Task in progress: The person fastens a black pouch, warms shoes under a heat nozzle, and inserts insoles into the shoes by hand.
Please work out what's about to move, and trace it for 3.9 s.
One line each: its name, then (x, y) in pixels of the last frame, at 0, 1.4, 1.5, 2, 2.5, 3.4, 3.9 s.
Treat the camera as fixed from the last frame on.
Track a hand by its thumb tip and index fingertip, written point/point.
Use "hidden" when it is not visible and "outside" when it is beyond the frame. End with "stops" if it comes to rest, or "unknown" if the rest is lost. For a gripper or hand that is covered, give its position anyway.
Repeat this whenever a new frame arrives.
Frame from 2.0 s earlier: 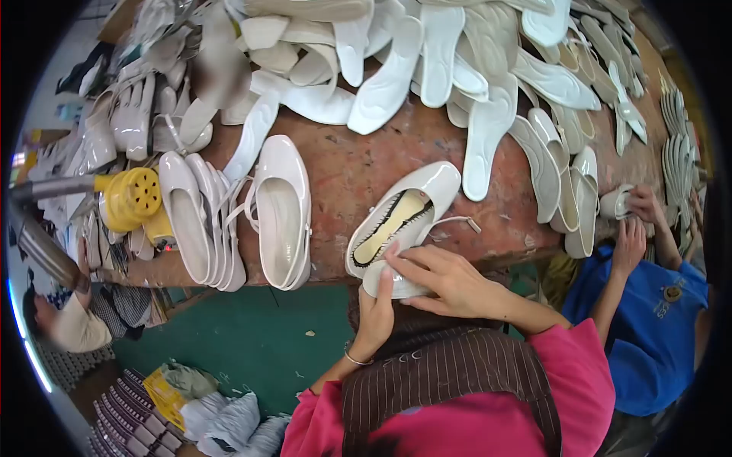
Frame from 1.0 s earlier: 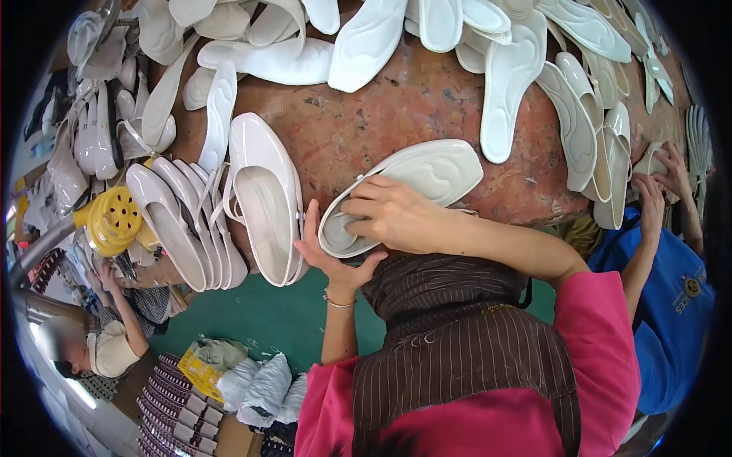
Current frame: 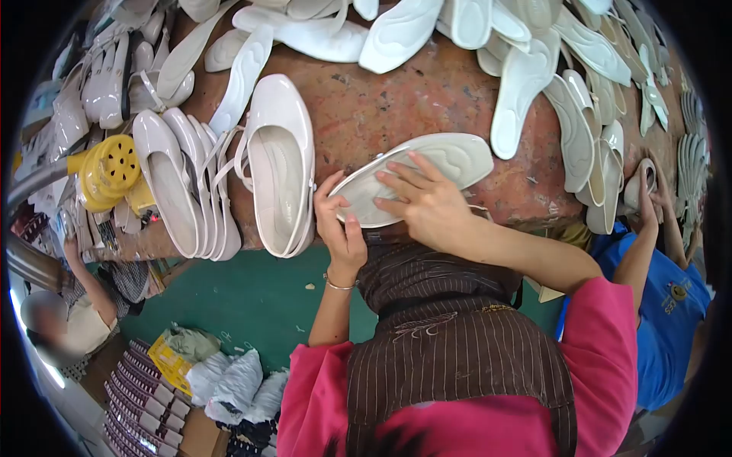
glossy cream strap shoe: (406, 181) (442, 139) (441, 141) (443, 139) (441, 137) (428, 177) (149, 167)
white cushioned insole: (412, 179) hidden hidden (444, 134) (440, 144) (432, 169) hidden
left hand: (356, 212)/(346, 201) (453, 229)/(445, 210) (450, 232)/(443, 212) (451, 232)/(442, 217) (455, 228)/(447, 210) (425, 270)/(422, 252) (180, 229)/(166, 232)
right hand: (405, 215)/(386, 202) (427, 154)/(423, 123) (427, 161)/(425, 126) (437, 170)/(433, 137) (435, 158)/(430, 116) (449, 223)/(433, 208) (561, 153)/(551, 126)

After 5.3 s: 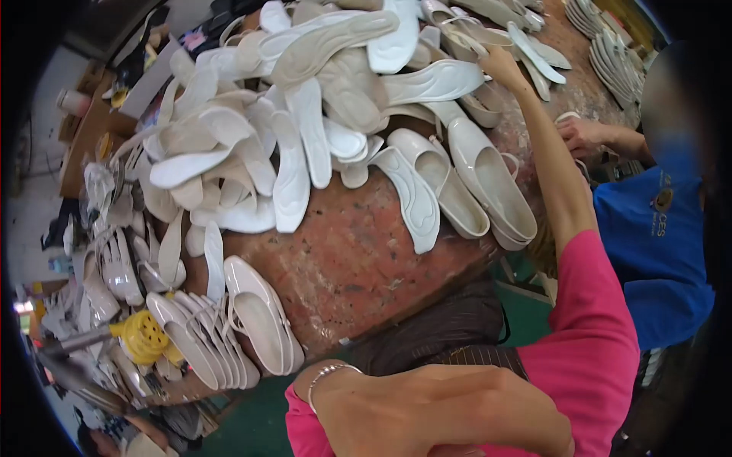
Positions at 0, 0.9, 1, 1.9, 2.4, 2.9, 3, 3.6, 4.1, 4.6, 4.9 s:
glossy cream strap shoe: (460, 37) (306, 285) (342, 291) (349, 291) (356, 287) (361, 291) (360, 292) (340, 252) stops
white cushioned insole: hidden (370, 311) (389, 279) (382, 266) (364, 283) (365, 287) (362, 289) (348, 284) (339, 262) (338, 252) (339, 246)
right hand: (479, 59)/(479, 47) (362, 322)/(342, 288) (382, 275)/(360, 256) (378, 300)/(354, 295) (355, 321)/(341, 319) (359, 327)/(347, 326) (370, 319)/(359, 315) (356, 286)/(339, 271) (356, 272)/(333, 251) (348, 266)/(333, 237) (348, 274)/(333, 245)

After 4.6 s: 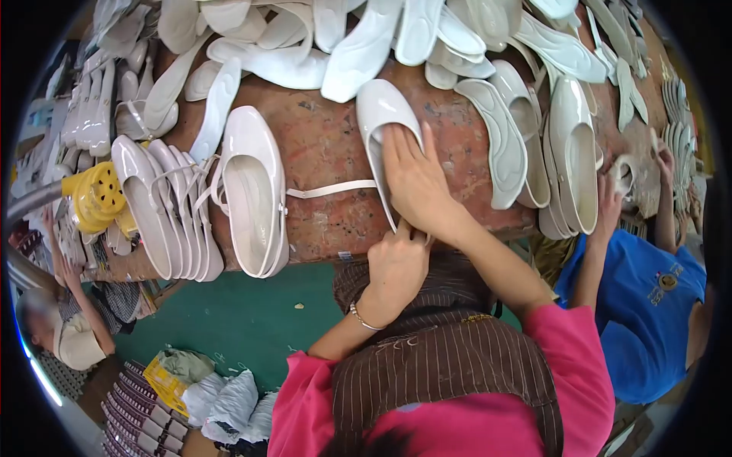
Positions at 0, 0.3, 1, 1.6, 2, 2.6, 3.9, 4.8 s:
glossy cream strap shoe: (392, 154) (394, 152) (322, 174) (248, 195) (215, 189) stops
white cushioned insole: (389, 149) (395, 142) (303, 170) (238, 213) (208, 201) stops
glossy cream strap shoe: hidden hidden hidden (622, 96) (579, 113) (681, 108) (359, 190) (346, 184)
white cushioned insole: (501, 141) (501, 141) (498, 136) (540, 163) (612, 195) (691, 253) (380, 248) (366, 187)
left hand: (426, 241)/(419, 233) (424, 241)/(416, 232) (328, 279)/(322, 263) (281, 269)/(236, 243) (245, 243)/(201, 244) (319, 217)/(288, 169) (321, 252)/(339, 243) (305, 227)/(292, 206)
right hand: (394, 170)/(392, 129) (391, 178)/(389, 138) (501, 138)/(500, 106) (559, 140)/(561, 103) (594, 117)/(588, 105) (697, 205)/(693, 201) (366, 277)/(328, 241) (344, 238)/(323, 231)

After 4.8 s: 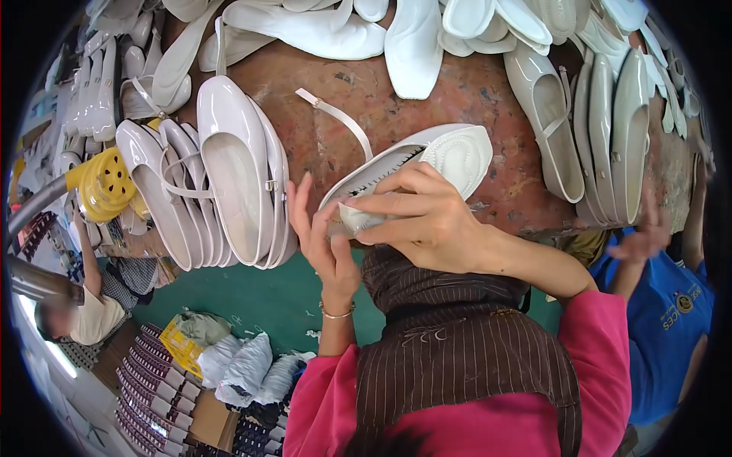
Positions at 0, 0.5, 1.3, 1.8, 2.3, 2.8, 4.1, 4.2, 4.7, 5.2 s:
glossy cream strap shoe: (395, 177) (396, 180) (396, 182) (390, 179) (389, 183) (395, 186) (427, 152) stops
white cushioned insole: (417, 183) (418, 177) (416, 178) (415, 179) (405, 182) (403, 183) (427, 149) (429, 183) (433, 151) (432, 183)
left hand: (346, 227)/(330, 197) (323, 220)/(311, 215) (366, 234)/(280, 217) (370, 248)/(283, 217) (369, 247)/(285, 214) (342, 219)/(331, 209) (459, 222)/(388, 200) (461, 224)/(390, 198) (462, 222)/(391, 196) (453, 223)/(399, 192)
right hand: (389, 239)/(368, 234) (393, 221)/(369, 210) (382, 227)/(360, 214) (387, 231)/(376, 214) (370, 229)/(351, 216) (389, 227)/(369, 215) (417, 179)/(426, 144) (412, 164)/(420, 126) (406, 169)/(418, 123) (417, 145)/(409, 129)

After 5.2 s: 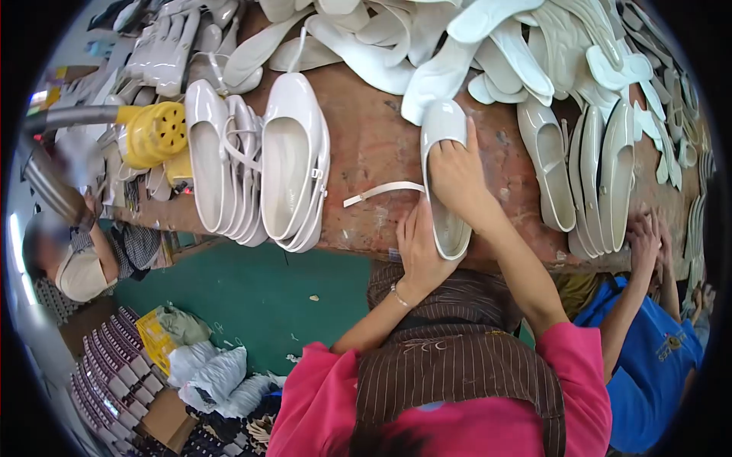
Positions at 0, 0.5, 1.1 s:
glossy cream strap shoe: (446, 177) (276, 131) (265, 155)
white cushioned insole: (448, 200) (277, 142) hidden
cream shoe with fastened strap: (547, 163) (543, 170) (275, 118)
left hand: (461, 240)/(422, 200) (294, 201)/(271, 191) (319, 222)/(259, 213)
right hand: (440, 168)/(436, 155) (548, 231)/(556, 227) (266, 213)/(253, 183)

